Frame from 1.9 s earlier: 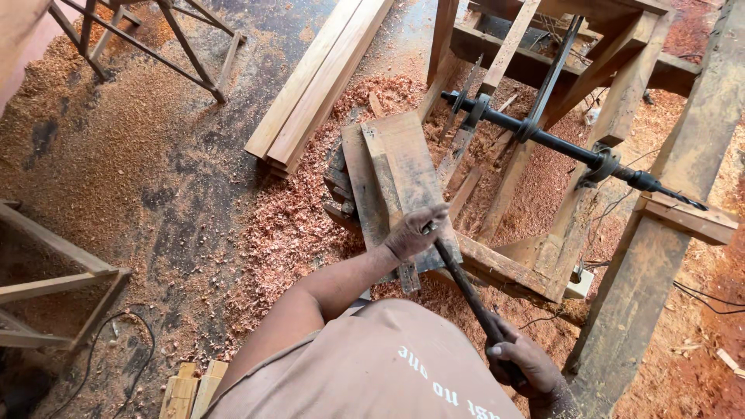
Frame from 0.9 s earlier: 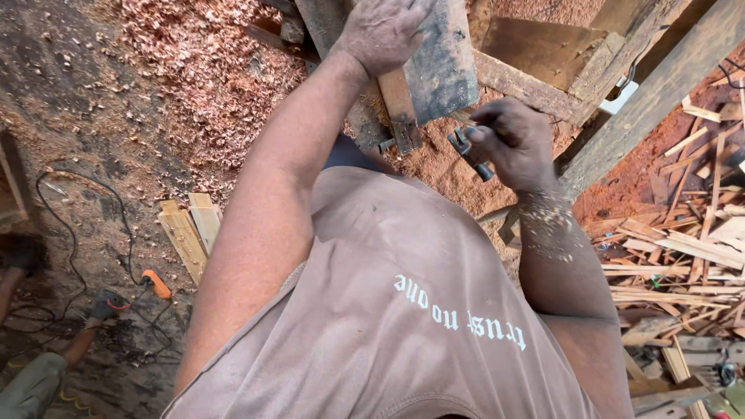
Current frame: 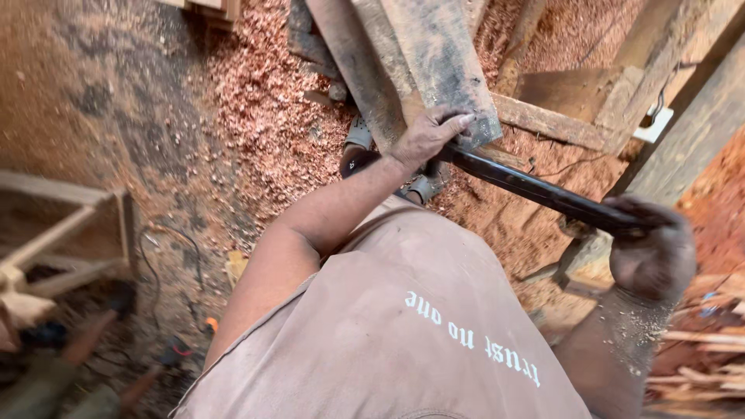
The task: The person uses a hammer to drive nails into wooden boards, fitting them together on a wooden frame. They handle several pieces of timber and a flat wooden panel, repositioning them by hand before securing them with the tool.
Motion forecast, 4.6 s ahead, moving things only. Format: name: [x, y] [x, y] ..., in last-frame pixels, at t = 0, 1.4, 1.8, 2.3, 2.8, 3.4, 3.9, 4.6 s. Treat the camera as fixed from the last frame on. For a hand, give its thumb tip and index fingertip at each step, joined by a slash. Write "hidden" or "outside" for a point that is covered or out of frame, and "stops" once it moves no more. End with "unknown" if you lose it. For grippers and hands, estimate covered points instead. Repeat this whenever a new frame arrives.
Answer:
black claw hammer: [530, 189] [410, 252] [414, 253] [410, 274] [461, 278] [504, 263] [576, 268] [517, 189]
left hand: [467, 125]/[474, 124] [515, 109]/[525, 66] [524, 112]/[535, 71] [526, 107]/[549, 68] [429, 137]/[449, 103] [413, 121]/[449, 108] [423, 113]/[458, 92] [435, 126]/[478, 97]
right hand: [650, 230]/[625, 213] [403, 254]/[407, 252] [402, 256]/[402, 258] [401, 278]/[401, 273] [460, 284]/[470, 261] [505, 273]/[504, 268] [588, 259]/[609, 259] [582, 166]/[578, 171]

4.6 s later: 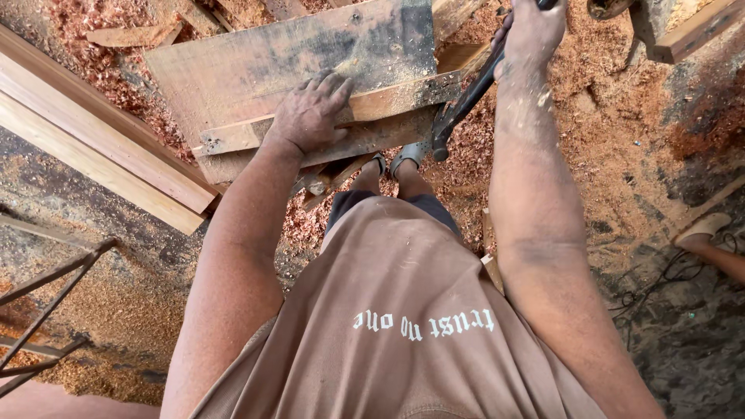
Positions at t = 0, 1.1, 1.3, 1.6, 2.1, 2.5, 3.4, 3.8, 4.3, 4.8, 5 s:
black claw hammer: [480, 87] [470, 109] [465, 89] [479, 84] [474, 82] [505, 97] [491, 186] [465, 152] [395, 233] [400, 174] [439, 120]
narrow wooden strip: [332, 114] [332, 114] [332, 114] [332, 114] [332, 114] [332, 114] [332, 114] [380, 109] [432, 25] [115, 108] [86, 141]
left hand: [345, 135]/[349, 76] [346, 144]/[352, 90] [348, 145]/[356, 93] [363, 98]/[352, 50] [390, 38]/outside [377, 26]/outside [375, 23]/outside [448, 123]/[463, 66] [443, 32]/outside outside outside
right hand: outside [502, 53]/[520, 44] [480, 29]/[497, 17] [480, 41]/[490, 38] [460, 31]/[472, 31] [481, 94]/[490, 90] [465, 246]/[484, 226] [494, 110]/[501, 94] [475, 161]/[486, 157] [585, 41]/[575, 40] [545, 40]/[543, 47]

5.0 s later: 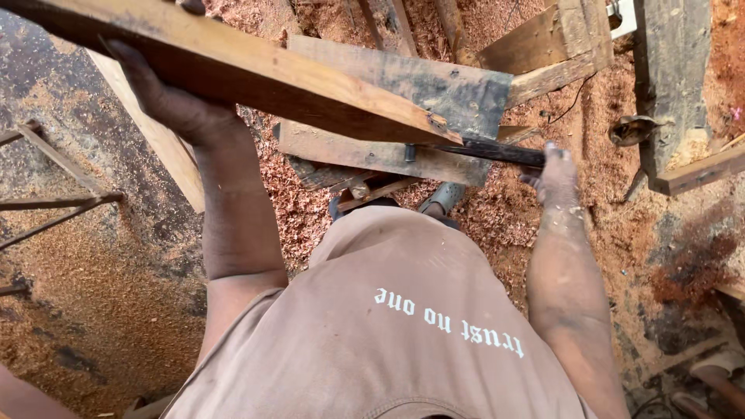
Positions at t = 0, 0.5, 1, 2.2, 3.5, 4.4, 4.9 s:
black claw hammer: [489, 150] [467, 135] [467, 135] [437, 118] [380, 154] [395, 165] [407, 166]
narrow wooden strip: [221, 64] [235, 61] [316, 59] [363, 245] [398, 222] [399, 219] [388, 223]
left hand: [123, 48]/outside [149, 33]/[131, 22] [252, 17]/[239, 4] [357, 248]/[339, 232] [391, 225]/[394, 217] [393, 224]/[397, 220] [382, 230]/[388, 224]
right hand: [553, 144]/[548, 151] [483, 222]/[465, 240] [525, 207]/[513, 211] [472, 137]/[484, 108] [396, 175]/[393, 168] [399, 177]/[408, 173] [409, 179]/[422, 173]

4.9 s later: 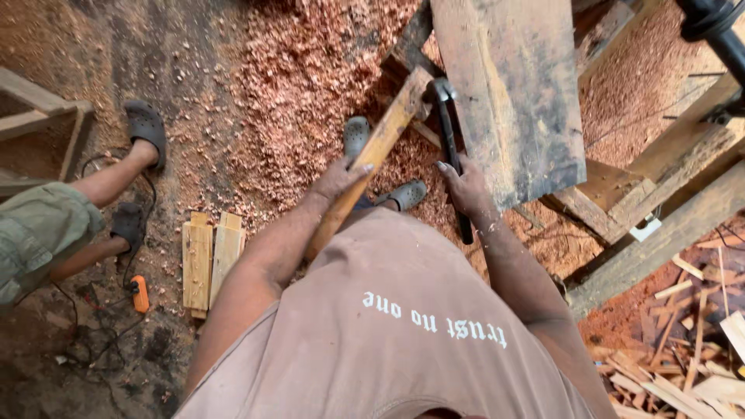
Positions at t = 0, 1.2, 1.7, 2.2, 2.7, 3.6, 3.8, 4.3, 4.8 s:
black claw hammer: [451, 154] [460, 108] [469, 119] [440, 123] [447, 137] [530, 271] [556, 298] [579, 318] [602, 315]
narrow wooden strip: [370, 161] [280, 97] [280, 97] [281, 95] [286, 103] [436, 32] [526, 89] [733, 177] [724, 281]
left hand: [370, 168]/[370, 161] [290, 93]/[281, 91] [299, 95]/[290, 93] [298, 102]/[290, 98] [296, 108]/[290, 104] outside [559, 20]/outside [733, 179]/[674, 139] [639, 270]/[632, 234]
right hand: [439, 164]/[445, 168] [455, 130]/[452, 112] [457, 124]/[442, 121] [445, 113]/[436, 126] [436, 128]/[433, 149] [512, 275]/[514, 282] [539, 302]/[542, 305] [574, 316]/[572, 320] [620, 275]/[622, 278]

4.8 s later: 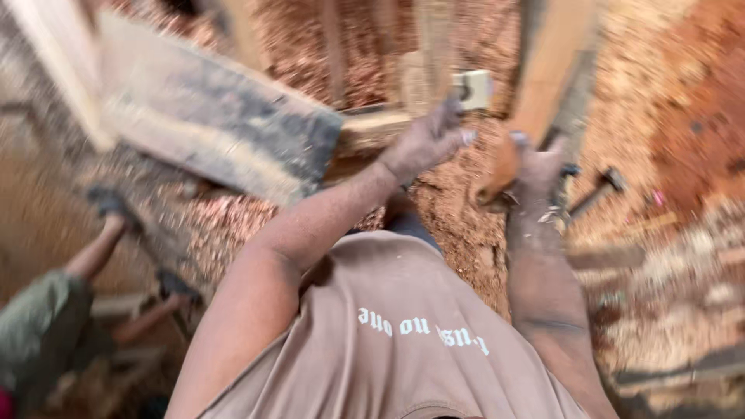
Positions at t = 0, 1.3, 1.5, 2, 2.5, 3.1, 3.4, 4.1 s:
black claw hammer: [556, 180] [556, 203] [554, 222] [546, 198] [373, 176] [359, 205] [380, 193] [395, 190]
narrow wooden strip: [551, 64] [528, 100] stops
flat weathered wooden panel: [215, 116] [254, 125] [257, 126] [274, 132] [228, 146] [164, 196] [207, 200] [221, 205]
left hand: [470, 137]/[460, 99] [311, 186]/[302, 190] [314, 188]/[316, 189] [308, 185]/[306, 181] [248, 208]/[254, 196] [170, 282]/[171, 262] [228, 295]/[215, 273] [289, 262]/[277, 245]
right hand: [518, 132]/[551, 121] [537, 207]/[554, 207] [528, 209]/[541, 212] [528, 207]/[541, 202] [366, 202]/[378, 187] [358, 227]/[361, 206] [378, 210]/[387, 202] [394, 214]/[403, 206]

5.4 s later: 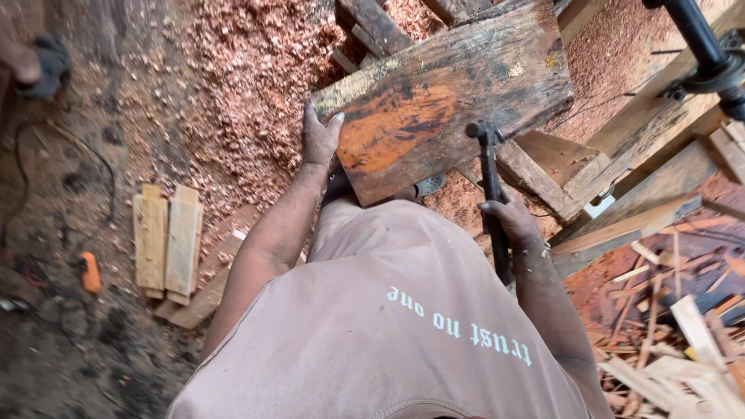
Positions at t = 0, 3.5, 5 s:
black claw hammer: [492, 196] [418, 261] [477, 247]
flat weathered wooden panel: [442, 99] [486, 144] [452, 128]
left hand: [340, 114]/[311, 94] [500, 85]/[515, 57] [425, 119]/[399, 95]
right hand: [483, 204]/[483, 191] [408, 255]/[415, 254] [458, 241]/[470, 237]

